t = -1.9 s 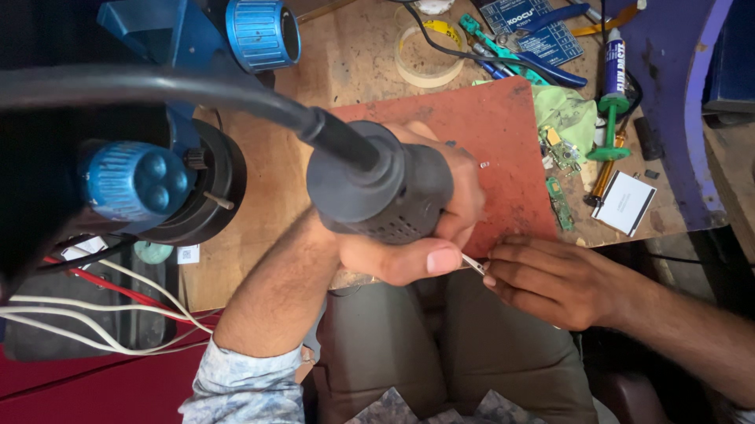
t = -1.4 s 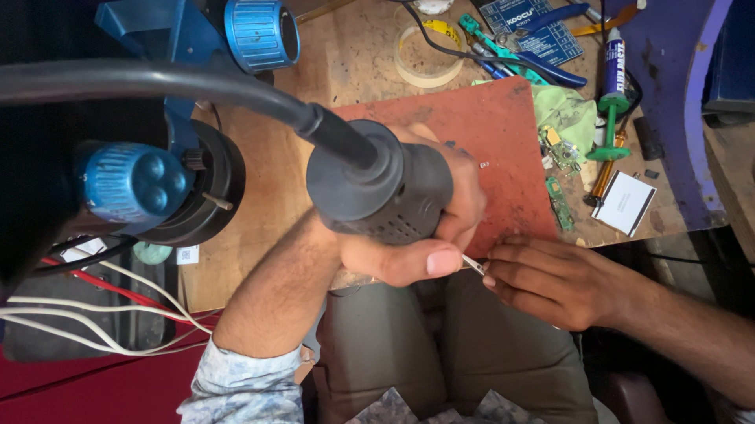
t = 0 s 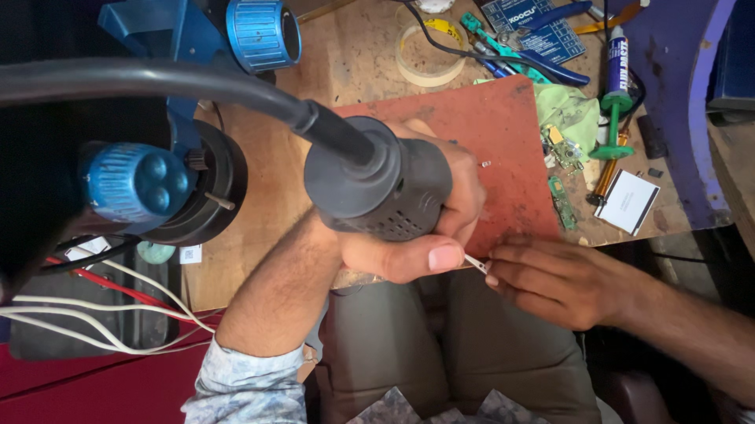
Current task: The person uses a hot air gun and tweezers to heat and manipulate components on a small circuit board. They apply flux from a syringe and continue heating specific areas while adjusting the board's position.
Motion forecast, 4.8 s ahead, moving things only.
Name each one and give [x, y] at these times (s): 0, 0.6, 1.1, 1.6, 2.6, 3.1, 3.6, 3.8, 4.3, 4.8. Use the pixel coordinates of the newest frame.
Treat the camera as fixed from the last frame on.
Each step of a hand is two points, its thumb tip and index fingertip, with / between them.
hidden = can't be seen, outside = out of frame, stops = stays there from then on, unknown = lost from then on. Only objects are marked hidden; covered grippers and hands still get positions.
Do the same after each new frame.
black hot air gun: [382, 181] [388, 185] [382, 169] [373, 167] [376, 167] [331, 164] [307, 208] [322, 224] [293, 270] [299, 281]
metal tweezers: [480, 265] [481, 265] [487, 273] [526, 277] [540, 274] [548, 254] [570, 210] [561, 227] [524, 298] [540, 304]
left hand: [457, 255]/[431, 231] [454, 259]/[431, 238] [453, 250]/[431, 226] [443, 247]/[422, 221] [441, 246]/[418, 226] [417, 216]/[397, 185] [397, 245]/[340, 186] [391, 262]/[348, 210] [374, 286]/[308, 224] [385, 296]/[310, 226]
right hand: [501, 290]/[497, 273] [501, 288]/[496, 273] [502, 288]/[503, 276] [505, 274]/[506, 260] [511, 267]/[520, 252] [513, 243]/[525, 230] [544, 201]/[556, 194] [528, 220]/[538, 212] [489, 282]/[502, 272] [507, 270]/[516, 270]

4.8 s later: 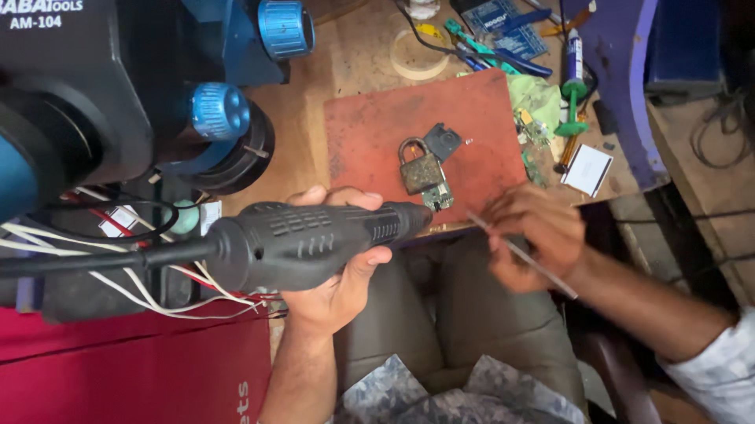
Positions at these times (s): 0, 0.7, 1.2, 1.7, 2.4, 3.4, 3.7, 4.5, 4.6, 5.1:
black hot air gun: [309, 241] [330, 238] [333, 240] [338, 238] [376, 242] [369, 233] [371, 235] [347, 241] [345, 240] [357, 239]
metal tweezers: [523, 256] [484, 268] [472, 263] [471, 267] stops
left hand: [385, 251]/[315, 192] [399, 248]/[330, 192] [403, 247]/[337, 187] [407, 249]/[341, 186] [423, 242]/[370, 193] [428, 240]/[365, 184] [429, 236]/[365, 183] [413, 245]/[349, 189] [413, 244]/[348, 190] [422, 240]/[355, 188]
right hand: [491, 230]/[498, 228] [467, 253]/[479, 240] [456, 251]/[468, 236] [453, 250]/[465, 241] [452, 250]/[464, 238] [451, 252]/[463, 241] [452, 251]/[463, 242] [449, 253]/[462, 244] stops

